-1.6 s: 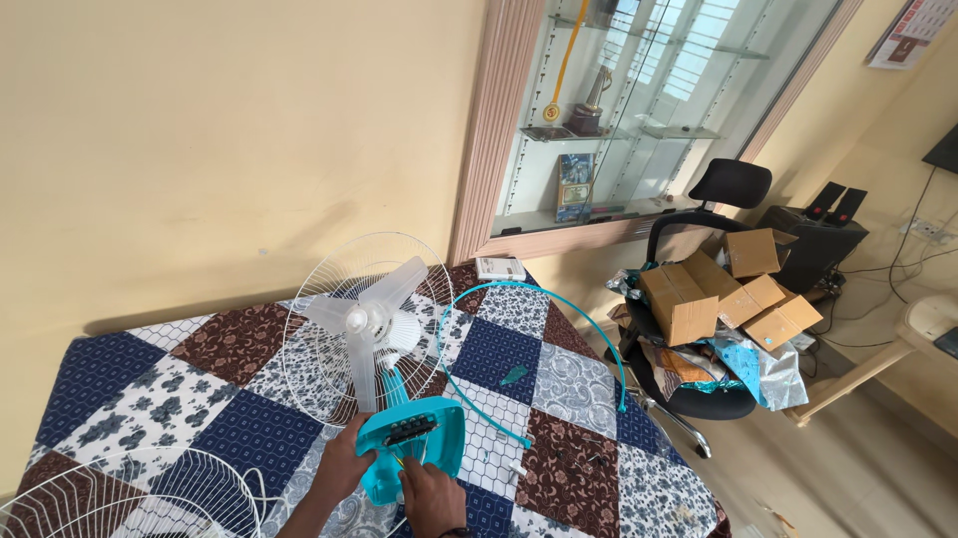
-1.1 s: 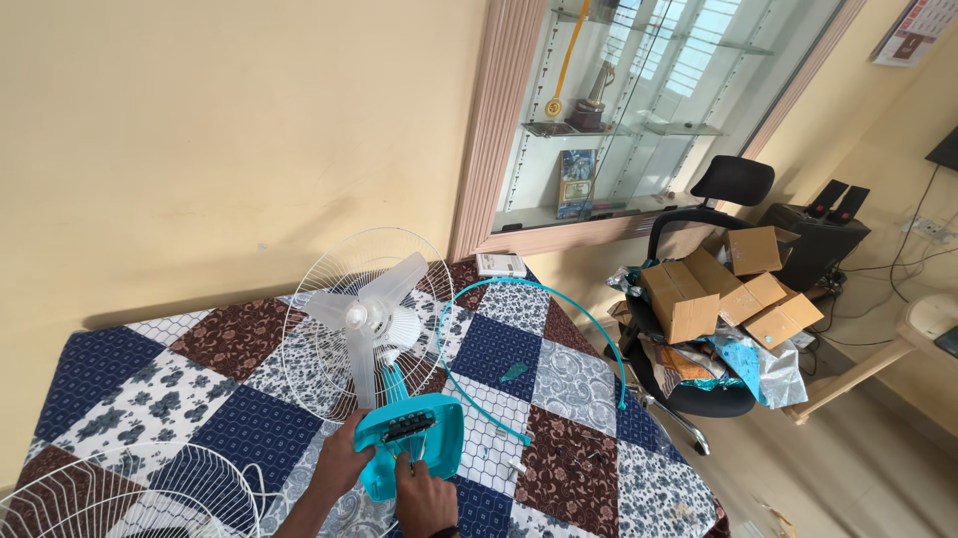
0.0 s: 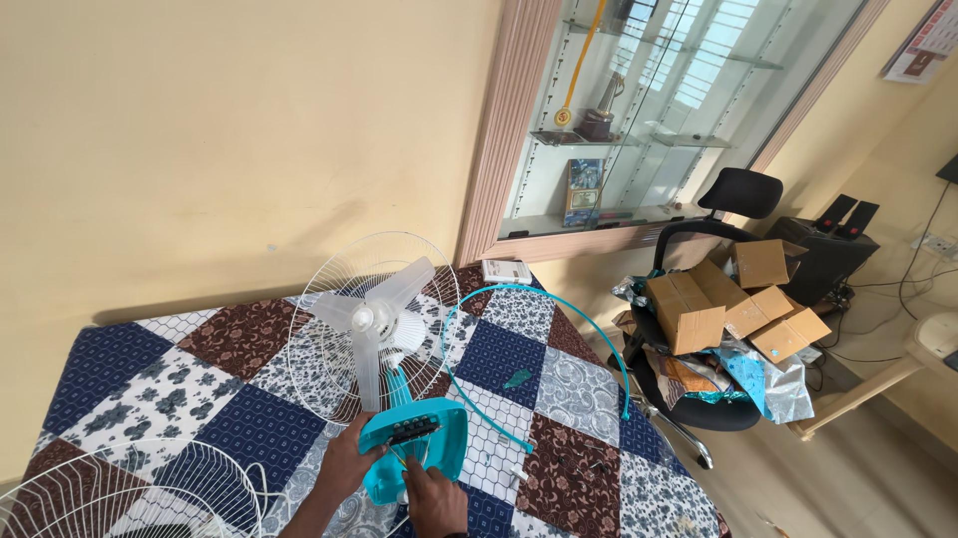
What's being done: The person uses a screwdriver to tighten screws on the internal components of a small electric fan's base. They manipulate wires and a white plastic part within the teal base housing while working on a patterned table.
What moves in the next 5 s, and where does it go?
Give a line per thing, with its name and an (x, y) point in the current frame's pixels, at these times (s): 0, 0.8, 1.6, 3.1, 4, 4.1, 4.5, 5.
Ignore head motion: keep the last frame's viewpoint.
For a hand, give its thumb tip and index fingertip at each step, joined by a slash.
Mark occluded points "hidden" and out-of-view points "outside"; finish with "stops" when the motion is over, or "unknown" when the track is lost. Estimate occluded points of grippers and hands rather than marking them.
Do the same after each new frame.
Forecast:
right hand: (406, 476)/(410, 455) (401, 482)/(406, 464) (399, 460)/(385, 472) (405, 483)/(405, 456) (403, 481)/(405, 456) (405, 483)/(405, 457) (404, 484)/(404, 457) (412, 466)/(397, 467)

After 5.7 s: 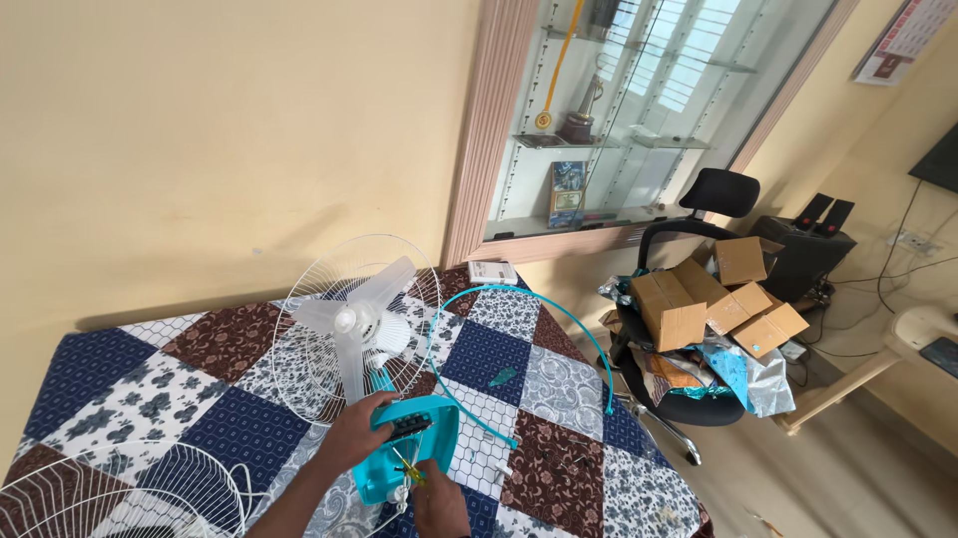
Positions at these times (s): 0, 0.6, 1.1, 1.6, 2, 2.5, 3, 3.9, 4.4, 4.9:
yellow-handled screwdriver: (410, 471) (404, 470) (405, 471) (405, 474) (386, 465) (383, 475) (396, 462) hidden hidden hidden
left hand: (390, 430)/(396, 396) (370, 432)/(386, 411) stops
right hand: (416, 485)/(419, 466) (404, 498)/(391, 460) (404, 497)/(393, 458) (402, 497)/(393, 456) (389, 477)/(390, 458) (395, 468)/(373, 469) (401, 480)/(402, 459) (395, 479)/(396, 455) stops

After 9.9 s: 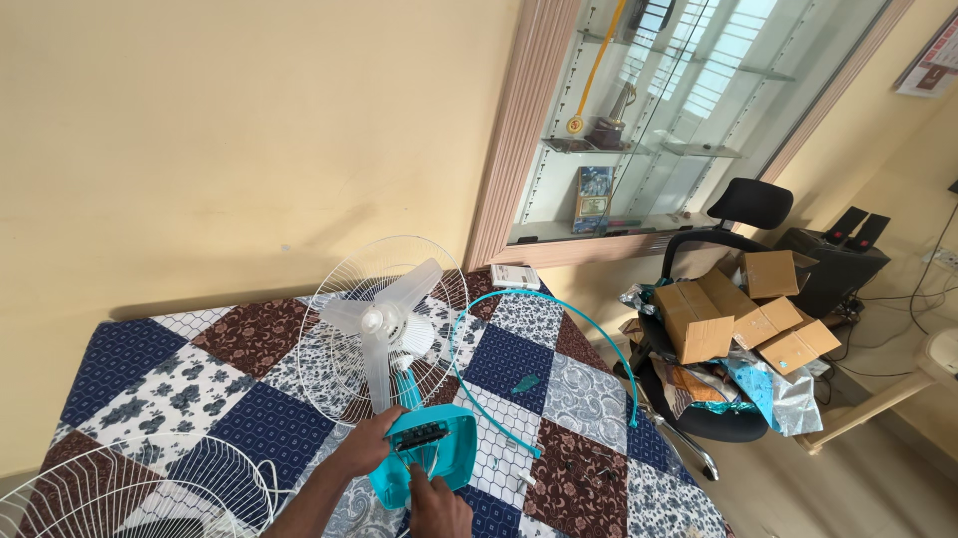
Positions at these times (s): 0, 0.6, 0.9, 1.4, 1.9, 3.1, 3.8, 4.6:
right hand: (413, 487)/(415, 464) (406, 475)/(407, 466) (406, 478)/(389, 479) (417, 471)/(397, 480) (412, 486)/(417, 467) (403, 483)/(408, 468) (400, 476)/(381, 478) (419, 463)/(398, 474)

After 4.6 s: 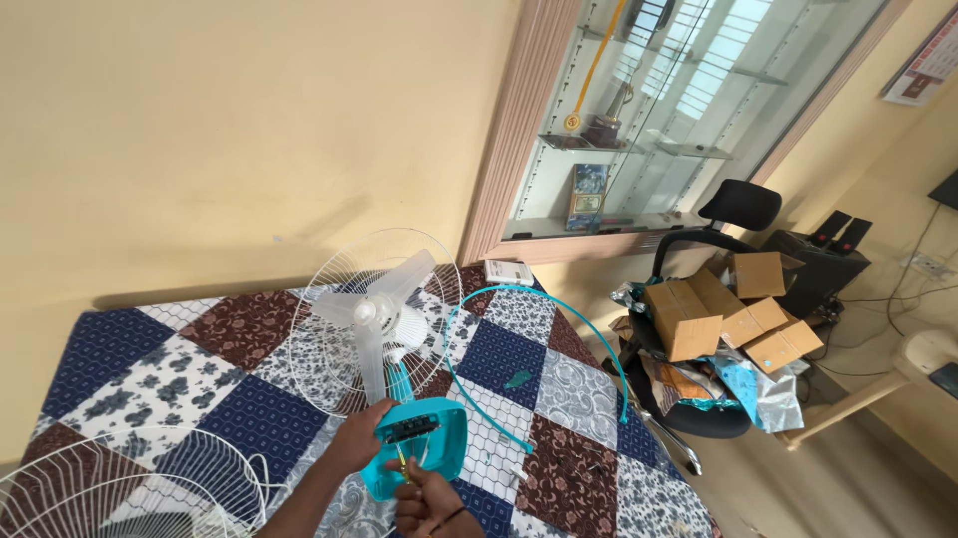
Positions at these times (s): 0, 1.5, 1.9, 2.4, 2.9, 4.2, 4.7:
teal and white table fan: (394, 363) (445, 375) (578, 370) (693, 378) stops
yellow-handled screwdriver: (406, 471) (541, 515) (607, 503) (715, 461) (736, 469) stops
left hand: (376, 437)/(395, 407) (409, 437)/(392, 408) (417, 446)/(396, 411) (465, 480)/(469, 458) (497, 515)/(492, 469) (482, 498)/(478, 494) (473, 464)/(465, 461)
right hand: (413, 458)/(393, 469) (486, 499)/(482, 494) (511, 508)/(513, 491) (550, 478)/(560, 465) (539, 475)/(538, 462) (538, 477)/(531, 474) (535, 464)/(526, 456)

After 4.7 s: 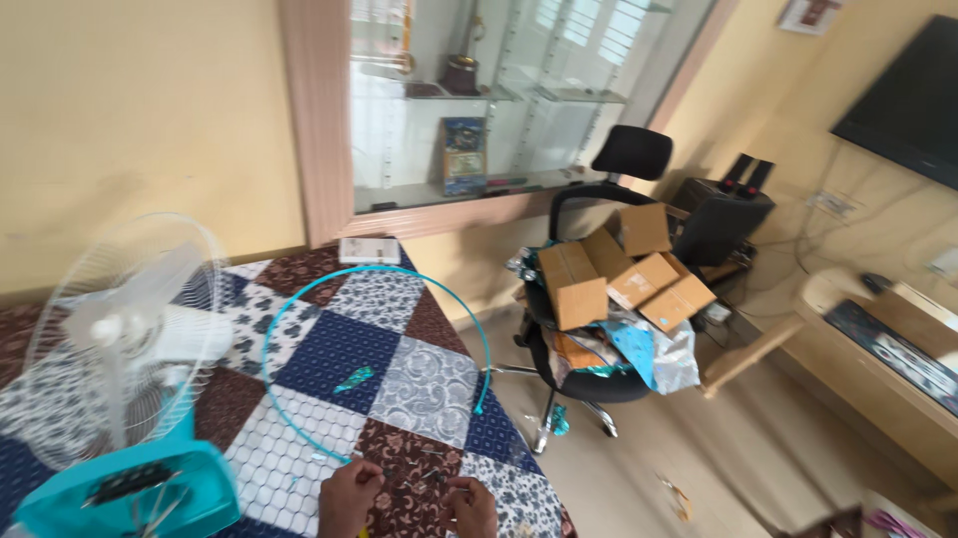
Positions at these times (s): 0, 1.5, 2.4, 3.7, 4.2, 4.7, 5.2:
teal and white table fan: (157, 389) (157, 389) (157, 389) (157, 389) (157, 389) (157, 389) (81, 347)
white cylindrical plastic part with wires: hidden hidden (268, 493) (302, 497) (308, 496) (308, 500) (311, 480)
left hand: (382, 474)/(377, 470) (352, 480)/(354, 464) (328, 482)/(317, 471) (295, 455)/(313, 468) (293, 468)/(311, 472) (308, 479)/(318, 485) (292, 456)/(228, 402)
right hand: (450, 486)/(445, 476) (392, 473)/(393, 471) (367, 482)/(369, 482) (363, 490)/(362, 481) (346, 488)/(344, 499) (345, 482)/(340, 498) (351, 473)/(347, 477)

